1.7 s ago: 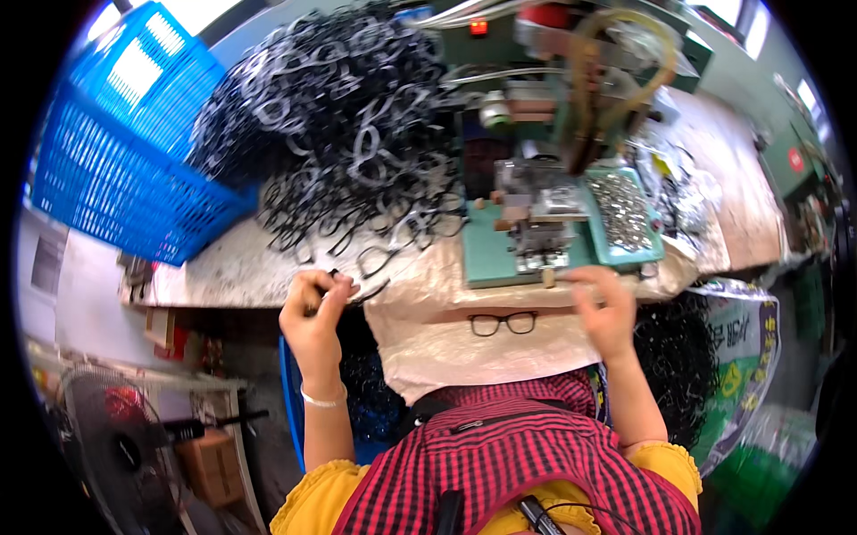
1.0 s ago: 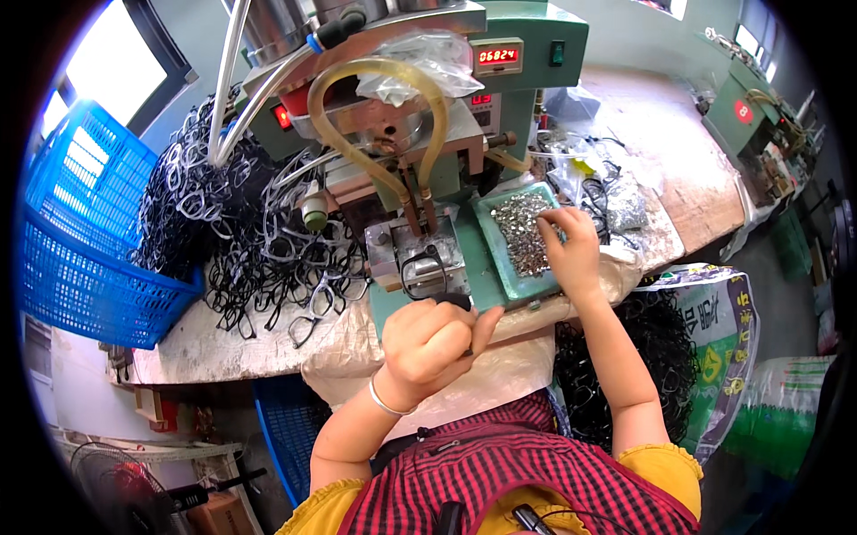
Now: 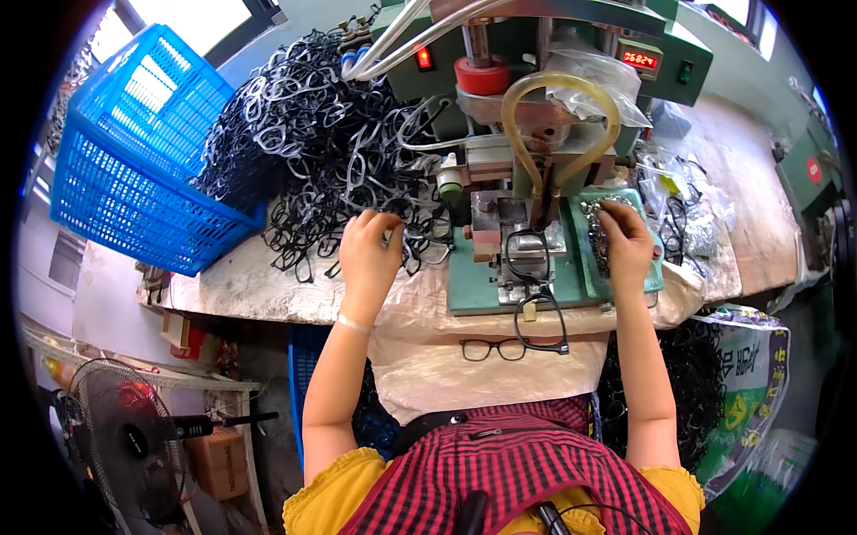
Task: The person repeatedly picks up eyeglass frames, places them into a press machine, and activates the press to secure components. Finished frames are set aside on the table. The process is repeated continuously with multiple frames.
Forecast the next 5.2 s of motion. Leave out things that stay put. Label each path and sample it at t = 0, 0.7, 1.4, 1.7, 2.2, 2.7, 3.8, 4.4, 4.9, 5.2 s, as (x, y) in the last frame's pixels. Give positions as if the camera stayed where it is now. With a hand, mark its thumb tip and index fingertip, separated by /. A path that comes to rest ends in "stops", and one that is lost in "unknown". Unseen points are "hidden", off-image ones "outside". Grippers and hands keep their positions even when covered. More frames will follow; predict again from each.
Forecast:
black eyeglass frame: hidden (367, 256) (373, 256) (521, 297) (503, 370) stops
clear gray eyeglass frame: hidden hidden hidden hidden hidden hidden (404, 182) (405, 181) (519, 297) (520, 300)
left hand: (398, 228)/(395, 225) (356, 231)/(361, 233) (440, 238)/(451, 223) (528, 304)/(542, 296) (435, 329)/(435, 316) (360, 168)/(367, 158) (406, 203)/(418, 180) (407, 192)/(419, 167) (516, 306)/(536, 299) (533, 305)/(545, 298)
right hand: (602, 215)/(603, 206) (566, 228)/(572, 206) (548, 253)/(562, 198) (611, 246)/(615, 239) (632, 231)/(631, 224) (621, 239)/(623, 230) (538, 231)/(558, 188) (530, 228)/(564, 186) (587, 244)/(593, 220) (600, 229)/(602, 222)

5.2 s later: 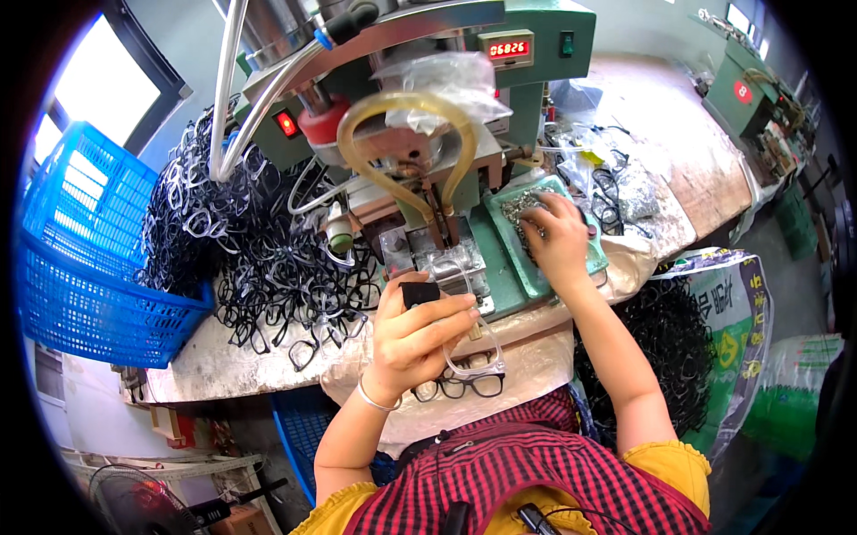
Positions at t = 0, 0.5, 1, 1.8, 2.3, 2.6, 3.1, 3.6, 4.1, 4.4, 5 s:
clear gray eyeglass frame: (462, 317) (470, 383) (470, 383) (470, 383) (470, 383) (470, 383) (470, 383) (470, 383) (470, 383) (470, 383) hidden
black eyeglass frame: hidden hidden hidden (309, 283) (464, 318) stops
black eyeglass frame: hidden hidden hidden hidden hidden hidden hidden (260, 279) (357, 307) (340, 346) (470, 328)
left hand: (466, 324)/(475, 316) (289, 367)/(285, 358) (326, 220)/(319, 215) (293, 296)/(302, 282) (460, 324)/(466, 313) (467, 324)/(475, 313) (246, 319)/(243, 308) (260, 270)/(255, 261) (343, 289)/(350, 294) (299, 318)/(327, 318) (469, 290)/(484, 302)
right hand: (526, 224)/(526, 217) (588, 222)/(583, 217) (559, 238)/(561, 228) (460, 247)/(471, 206) (533, 236)/(535, 220) (526, 242)/(525, 232) (551, 222)/(548, 213) (600, 258)/(598, 249) (470, 242)/(479, 206) (455, 247)/(470, 196) (544, 237)/(547, 228)

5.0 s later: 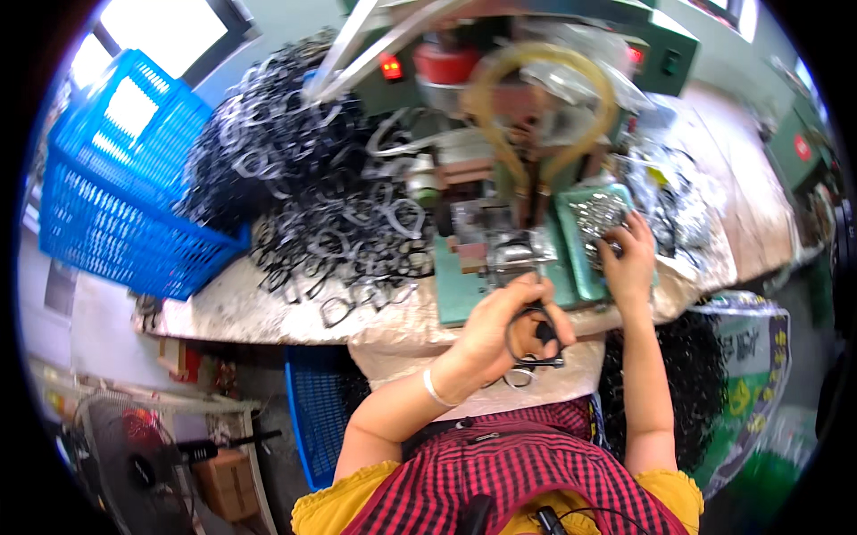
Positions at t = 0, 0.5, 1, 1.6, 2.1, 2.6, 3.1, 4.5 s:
black eyeglass frame: hidden hidden hidden (403, 274) (524, 320) (532, 303) (527, 328) (527, 328)
left hand: (535, 280)/(546, 295) (388, 326)/(385, 314) (386, 264)/(385, 259) (386, 261)/(389, 257) (482, 339)/(480, 327) (517, 319)/(535, 308) (428, 198)/(376, 151) (390, 215)/(401, 181)
right hand: (603, 244)/(608, 236) (619, 245)/(620, 239) (638, 266)/(638, 258) (541, 236)/(550, 213) (534, 248)/(544, 198) (608, 247)/(610, 237) (602, 237)/(600, 228) (527, 234)/(544, 194)

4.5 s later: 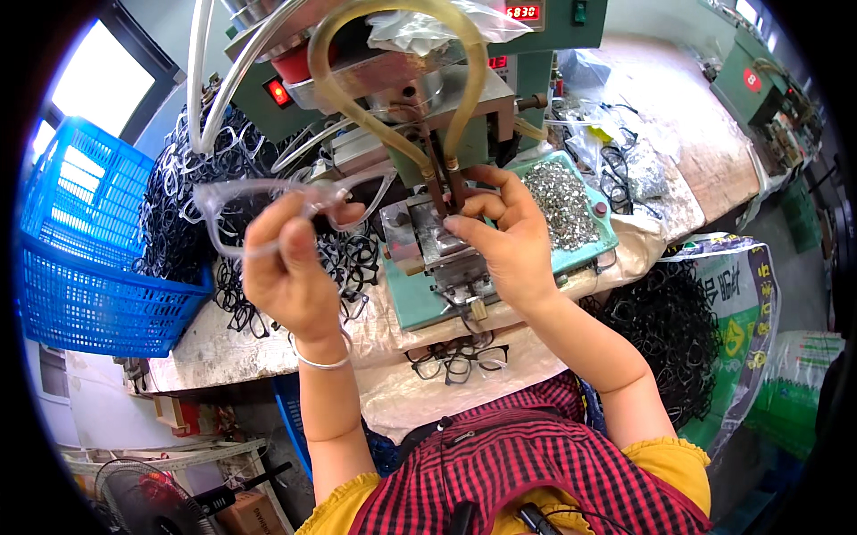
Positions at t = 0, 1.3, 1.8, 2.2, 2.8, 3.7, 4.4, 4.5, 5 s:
clear gray eyeglass frame: (301, 205) (326, 179) (301, 267) (318, 204) (459, 319) (474, 292) stops
black eyeglass frame: hidden hidden hidden hidden hidden hidden (266, 280) (278, 263) (324, 274)
left hand: (297, 240)/(308, 203) (326, 191)/(340, 181) (263, 281)/(282, 261) (297, 217)/(315, 198) (460, 331)/(456, 315) (281, 305)/(268, 293) (261, 268)/(267, 271) (275, 251)/(277, 256) (312, 269)/(315, 261)
right hand: (456, 224)/(468, 179) (587, 202)/(582, 194) (466, 219)/(468, 200) (454, 218)/(465, 183) (478, 223)/(461, 209) (568, 202)/(570, 197) (597, 246)/(599, 237) (564, 239)/(564, 229) (477, 219)/(495, 173)

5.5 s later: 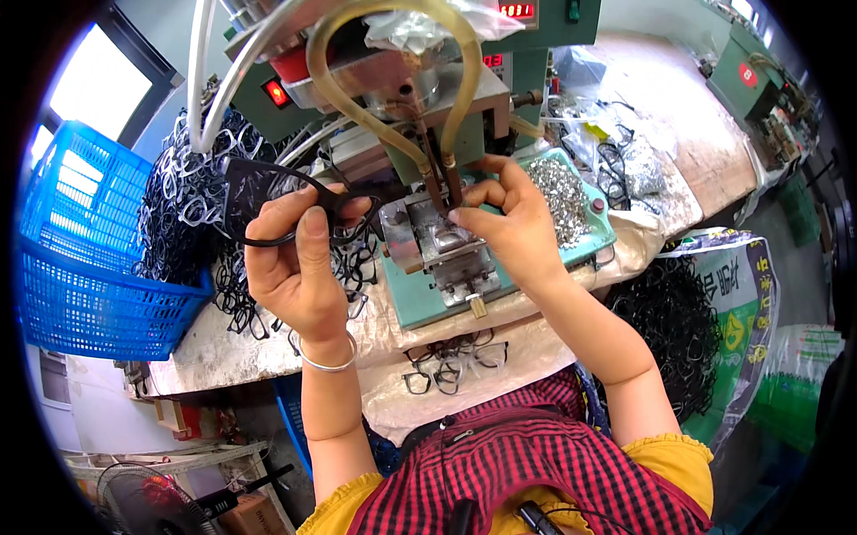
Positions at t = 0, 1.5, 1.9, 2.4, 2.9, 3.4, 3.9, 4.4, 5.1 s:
black eyeglass frame: (303, 205) (469, 288) (469, 288) (469, 288) (469, 288) hidden hidden hidden hidden
black eyeglass frame: hidden hidden hidden (320, 279) (331, 291) (485, 290) (465, 373) stops
left hand: (312, 211)/(307, 193) (271, 248)/(259, 246) (297, 238)/(270, 231) (312, 267)/(317, 261) (365, 267)/(376, 257) (482, 299)/(484, 284) (296, 260)/(291, 251) (275, 261)/(278, 260) (292, 276)/(293, 260)
right hand: (457, 217)/(468, 167) (530, 184)/(531, 175) (585, 227)/(586, 219) (468, 217)/(477, 180) (475, 239)/(472, 189) (549, 205)/(549, 197) (551, 178)/(551, 167) (614, 241)/(614, 232) (480, 212)/(478, 174)

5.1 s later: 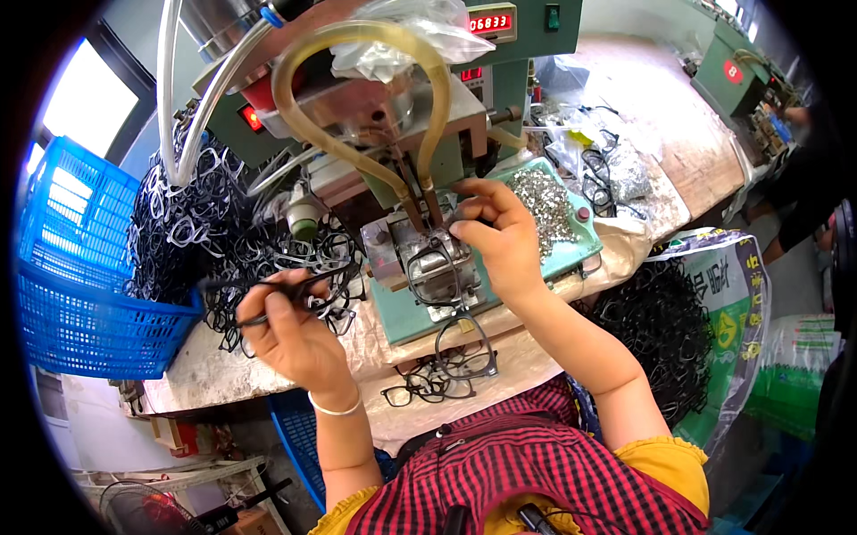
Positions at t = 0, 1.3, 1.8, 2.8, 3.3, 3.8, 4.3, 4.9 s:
black eyeglass frame: (284, 292) (307, 295) (303, 292) (452, 309) (452, 309) (452, 309) (452, 309) hidden
black eyeglass frame: hidden hidden hidden hidden hidden (296, 294) (284, 290) (455, 306)
left hand: (277, 301)/(277, 285) (279, 297)/(282, 282) (288, 297)/(290, 276) (348, 322)/(338, 311) (310, 237)/(300, 242) (272, 289)/(270, 289) (272, 299)/(278, 277) (461, 321)/(464, 308)
right hand: (460, 228)/(458, 190) (456, 229)/(460, 209) (443, 252)/(445, 217) (537, 213)/(537, 205) (547, 224)/(547, 214) (519, 248)/(515, 234) (442, 238)/(452, 188) (535, 222)/(538, 211)

